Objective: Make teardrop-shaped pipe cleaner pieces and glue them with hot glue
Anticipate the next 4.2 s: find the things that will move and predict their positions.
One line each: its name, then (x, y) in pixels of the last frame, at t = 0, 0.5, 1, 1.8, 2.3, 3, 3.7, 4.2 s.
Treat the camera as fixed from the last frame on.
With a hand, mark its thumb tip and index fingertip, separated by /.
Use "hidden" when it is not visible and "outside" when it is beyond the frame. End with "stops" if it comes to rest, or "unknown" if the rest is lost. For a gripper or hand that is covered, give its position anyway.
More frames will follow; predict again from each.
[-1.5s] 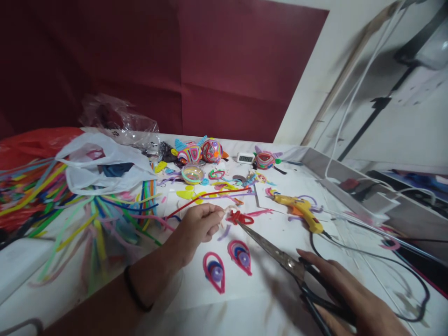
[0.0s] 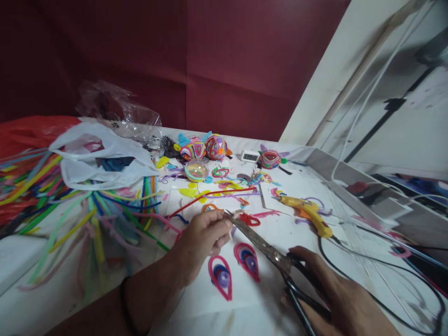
large black-handled scissors: (289, 268) (295, 268) (309, 256) (305, 250) stops
short white pipe cleaner piece: (230, 226) (236, 231) (233, 220) (240, 232) (240, 233) (241, 236) hidden hidden
left hand: (232, 225)/(229, 231) (239, 226)/(235, 233) (228, 226)/(233, 218) (232, 234)/(234, 238) (231, 234)/(235, 241) (235, 238)/(237, 243) (232, 240)/(229, 256) (235, 239)/(233, 249)
right hand: (298, 286)/(292, 256) (308, 285)/(294, 253) (318, 260)/(314, 246) (246, 234)/(248, 247) (247, 236)/(242, 240) (247, 242)/(242, 242) (246, 244)/(244, 255) (248, 240)/(247, 254)

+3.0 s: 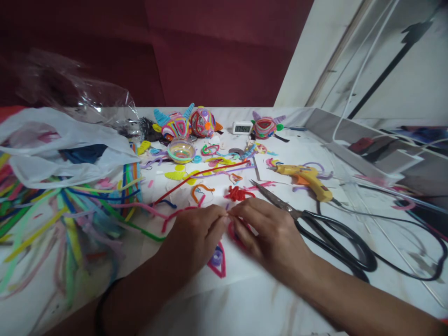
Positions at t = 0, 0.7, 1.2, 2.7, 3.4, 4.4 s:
short white pipe cleaner piece: (228, 215) hidden hidden (211, 239) (207, 244) (211, 245)
left hand: (222, 217)/(225, 223) (219, 220)/(217, 237) (221, 220)/(222, 229) (206, 233)/(210, 228) (200, 246)/(203, 246) (201, 247)/(207, 248)
right hand: (234, 221)/(229, 221) (233, 223)/(232, 234) (235, 219)/(235, 233) (226, 236)/(221, 242) (217, 241)/(212, 247) (224, 240)/(214, 249)

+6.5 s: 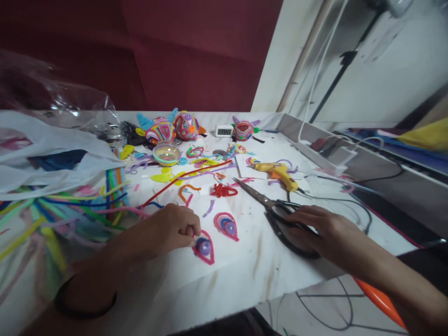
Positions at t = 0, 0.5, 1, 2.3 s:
right hand: (293, 224)/(283, 219) (295, 188)/(291, 186) (277, 167)/(289, 180) unknown

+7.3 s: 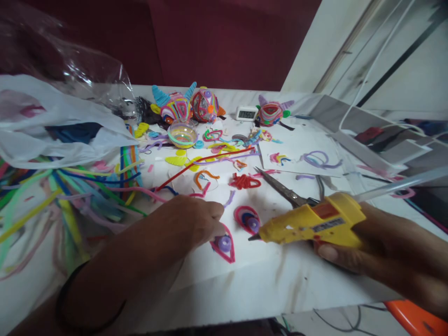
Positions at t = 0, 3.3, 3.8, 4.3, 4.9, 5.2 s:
yellow hot glue gun: (318, 224) hidden (345, 203) (319, 200) (287, 196) (257, 193)
left hand: (211, 231)/(206, 243) (213, 223)/(226, 220) (211, 212)/(213, 212) (228, 249)/(210, 230) (225, 257)/(212, 235) (223, 263)/(219, 243)

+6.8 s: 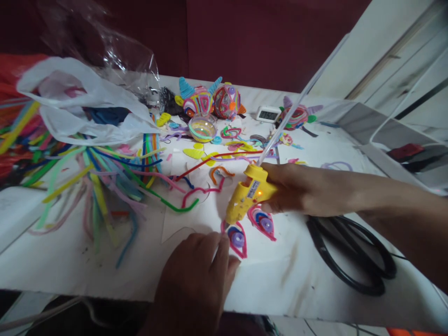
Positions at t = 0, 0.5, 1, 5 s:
yellow hot glue gun: (250, 192) (248, 194) (248, 191) (382, 228)
left hand: (232, 256)/(232, 240) (231, 255)/(230, 242) (231, 255)/(231, 242) (221, 234)/(219, 213)
right hand: (262, 206)/(257, 197) (259, 207)/(257, 195) (259, 200)/(255, 192) (405, 248)/(397, 229)

